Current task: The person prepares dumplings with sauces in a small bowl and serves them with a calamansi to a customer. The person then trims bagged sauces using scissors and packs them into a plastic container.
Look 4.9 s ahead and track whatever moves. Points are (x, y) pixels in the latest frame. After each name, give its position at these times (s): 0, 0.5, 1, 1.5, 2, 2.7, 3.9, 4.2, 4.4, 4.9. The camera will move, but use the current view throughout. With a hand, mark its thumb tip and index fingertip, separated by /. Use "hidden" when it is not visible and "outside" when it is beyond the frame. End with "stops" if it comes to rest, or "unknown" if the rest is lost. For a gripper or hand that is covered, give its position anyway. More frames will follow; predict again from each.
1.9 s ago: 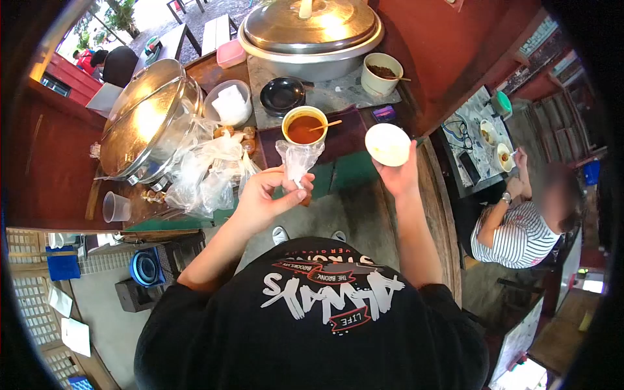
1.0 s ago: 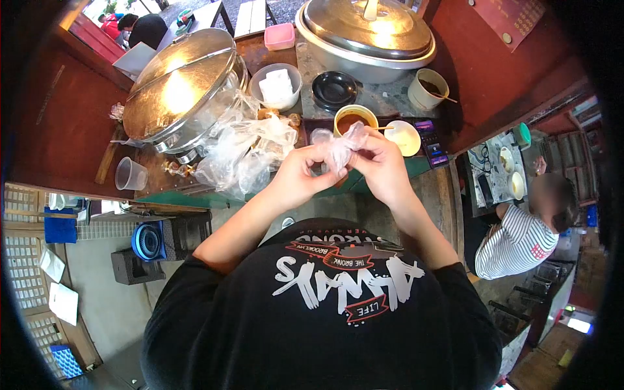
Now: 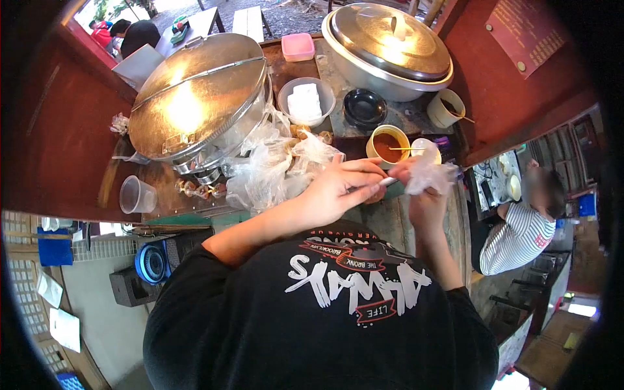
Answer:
small white paper bowl: (426, 151) (426, 151) (426, 151) (426, 151) (426, 151) (450, 152) (134, 232) (140, 238) (140, 244) (137, 251)
small clear plastic bag of sauce: (417, 177) (411, 219) (378, 250) (396, 243) (363, 162) (355, 149) hidden hidden hidden hidden
hinged steel steamer lid: (197, 97) (197, 97) (197, 97) (197, 97) (197, 97) (197, 97) (174, 55) (205, 52) (194, 62) (185, 60)
white plastic fork: hidden hidden hidden hidden hidden hidden (107, 166) (107, 166) (107, 166) (123, 153)
left hand: (375, 191)/(385, 188) (358, 212)/(367, 210) (345, 222)/(348, 218) (361, 219)/(360, 213) (352, 146)/(351, 143) (338, 143)/(338, 131) (121, 234)/(133, 217) (127, 240)/(139, 222) (126, 248)/(138, 230) (124, 254)/(136, 237)
right hand: (400, 177)/(395, 175) (369, 204)/(370, 206) (358, 224)/(362, 214) (378, 218)/(383, 209) (445, 165)/(445, 165) (466, 154)/(462, 152) (152, 28)/(156, 27) (184, 20)/(204, 19) (173, 37)/(185, 24) (117, 166)/(119, 157)

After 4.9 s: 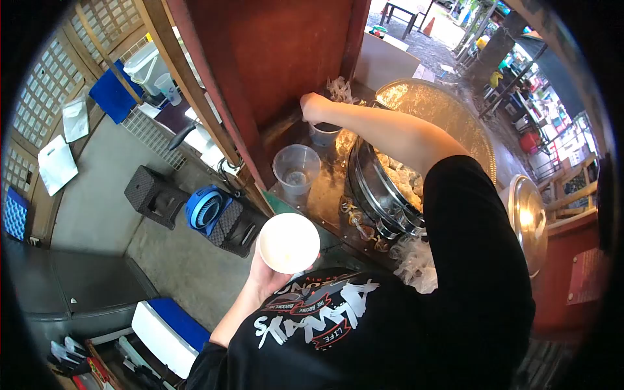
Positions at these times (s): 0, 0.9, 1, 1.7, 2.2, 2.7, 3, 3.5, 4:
small white paper bowl: (289, 243) (350, 228) (351, 230) (370, 231) (391, 240) (381, 235) (364, 222) (358, 221) (352, 220)
white plastic fork: (358, 138) (424, 175) (424, 178) (434, 172) (406, 214) (417, 190) (427, 175) (414, 177) (415, 180)
left hand: (263, 229)/(296, 226) (333, 210)/(366, 212) (335, 213)/(367, 215) (350, 207)/(383, 213) (376, 209)/(403, 223) (365, 207)/(397, 218) (346, 200)/(380, 203) (339, 202)/(372, 203) (333, 203)/(366, 202)
right hand: (303, 120)/(311, 114) (444, 185)/(441, 182) (444, 187)/(441, 185) (447, 173)/(444, 175) (424, 208)/(425, 203) (441, 191)/(440, 185) (447, 182)/(445, 180) (432, 179)/(426, 177) (431, 184)/(429, 182)

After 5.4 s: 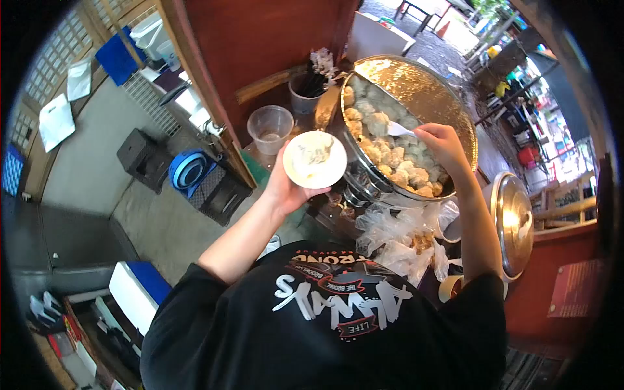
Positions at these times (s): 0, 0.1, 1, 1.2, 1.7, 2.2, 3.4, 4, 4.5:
small white paper bowl: (315, 160) (321, 158) (292, 150) (276, 155) (238, 168) (261, 189) (399, 290) (493, 307) (493, 301)
hinged steel steamer lid: (424, 94) (424, 94) (424, 94) (424, 94) (424, 94) (427, 96) (408, 128) stops
white plastic fork: (401, 131) (394, 143) (338, 106) (326, 81) (304, 94) (304, 94) (304, 94) hidden hidden
gold spoon for dark topping: hidden hidden hidden hidden hidden hidden (512, 335) (511, 317) (513, 312)
left hand: (286, 142)/(319, 143) (291, 139)/(326, 141) (264, 132)/(297, 132) (250, 139)/(283, 137) (214, 153)/(244, 152) (237, 176)/(270, 170) (409, 260)/(421, 280) (500, 293)/(501, 301) (502, 285)/(501, 295)
right hand: (417, 134)/(415, 137) (410, 143)/(405, 145) (358, 99)/(361, 96) (339, 71)/(343, 71) (351, 40)/(361, 43) (465, 87)/(468, 96) (362, 357)/(364, 351) (500, 315)/(501, 313) (504, 309)/(502, 306)

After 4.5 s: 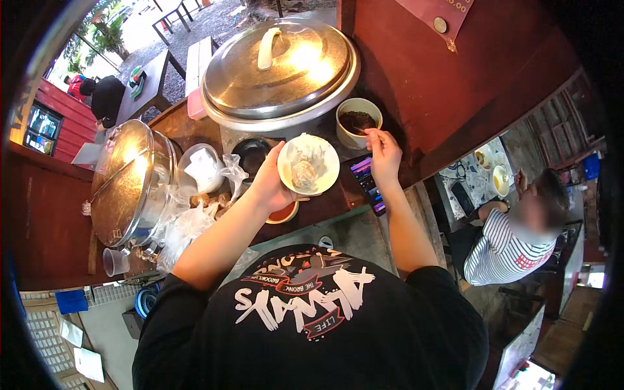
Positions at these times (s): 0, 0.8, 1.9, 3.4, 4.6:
small white paper bowl: (308, 165) (323, 159) (324, 158) (255, 205) (255, 241)
gold spoon for dark topping: (365, 131) (339, 138) (335, 162) (377, 132) (377, 132)
gold spoon for chili oil: (302, 199) (302, 199) (302, 199) (302, 199) (278, 208)
left hand: (283, 142)/(312, 143) (307, 138)/(331, 139) (306, 136)/(330, 140) (229, 185)/(256, 180) (238, 223)/(259, 225)
right hand: (374, 133)/(369, 133) (386, 155)/(375, 151) (373, 179)/(365, 176) (377, 135)/(390, 121) (293, 221)/(288, 216)

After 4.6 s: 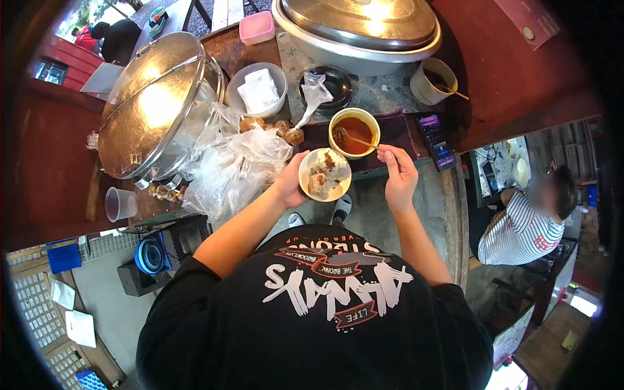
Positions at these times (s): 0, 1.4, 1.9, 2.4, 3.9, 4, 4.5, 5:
gold spoon for chili oil: (359, 140) (365, 138) (368, 139) (369, 140) (340, 179) (335, 185) (343, 177) (371, 137)
right hand: (389, 152)/(381, 147) (402, 151)/(396, 145) (405, 153)/(399, 147) (408, 154)/(401, 148) (384, 194)/(378, 190) (376, 199)/(372, 197) (391, 189)/(383, 183) (407, 150)/(401, 144)

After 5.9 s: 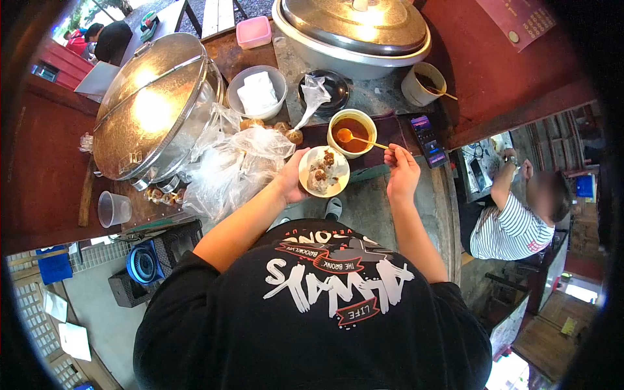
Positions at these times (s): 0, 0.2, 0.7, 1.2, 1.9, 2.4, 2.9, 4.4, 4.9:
small white paper bowl: (324, 172) (324, 172) (324, 172) (324, 171) (324, 171) (323, 171) (323, 170) outside outside
gold spoon for chili oil: (364, 140) (360, 140) (361, 139) (353, 163) (347, 172) (352, 156) (368, 140) hidden hidden
left hand: (310, 150)/(332, 155) (310, 149)/(332, 155) (310, 149)/(332, 154) (310, 150)/(333, 154) (309, 149)/(331, 154) (310, 148)/(332, 153) (310, 148)/(333, 152) outside outside
right hand: (399, 148)/(392, 145) (393, 146)/(387, 142) (397, 146)/(390, 142) (401, 168)/(391, 163) (392, 181)/(383, 177) (393, 172)/(387, 168) (409, 150)/(402, 144) outside outside

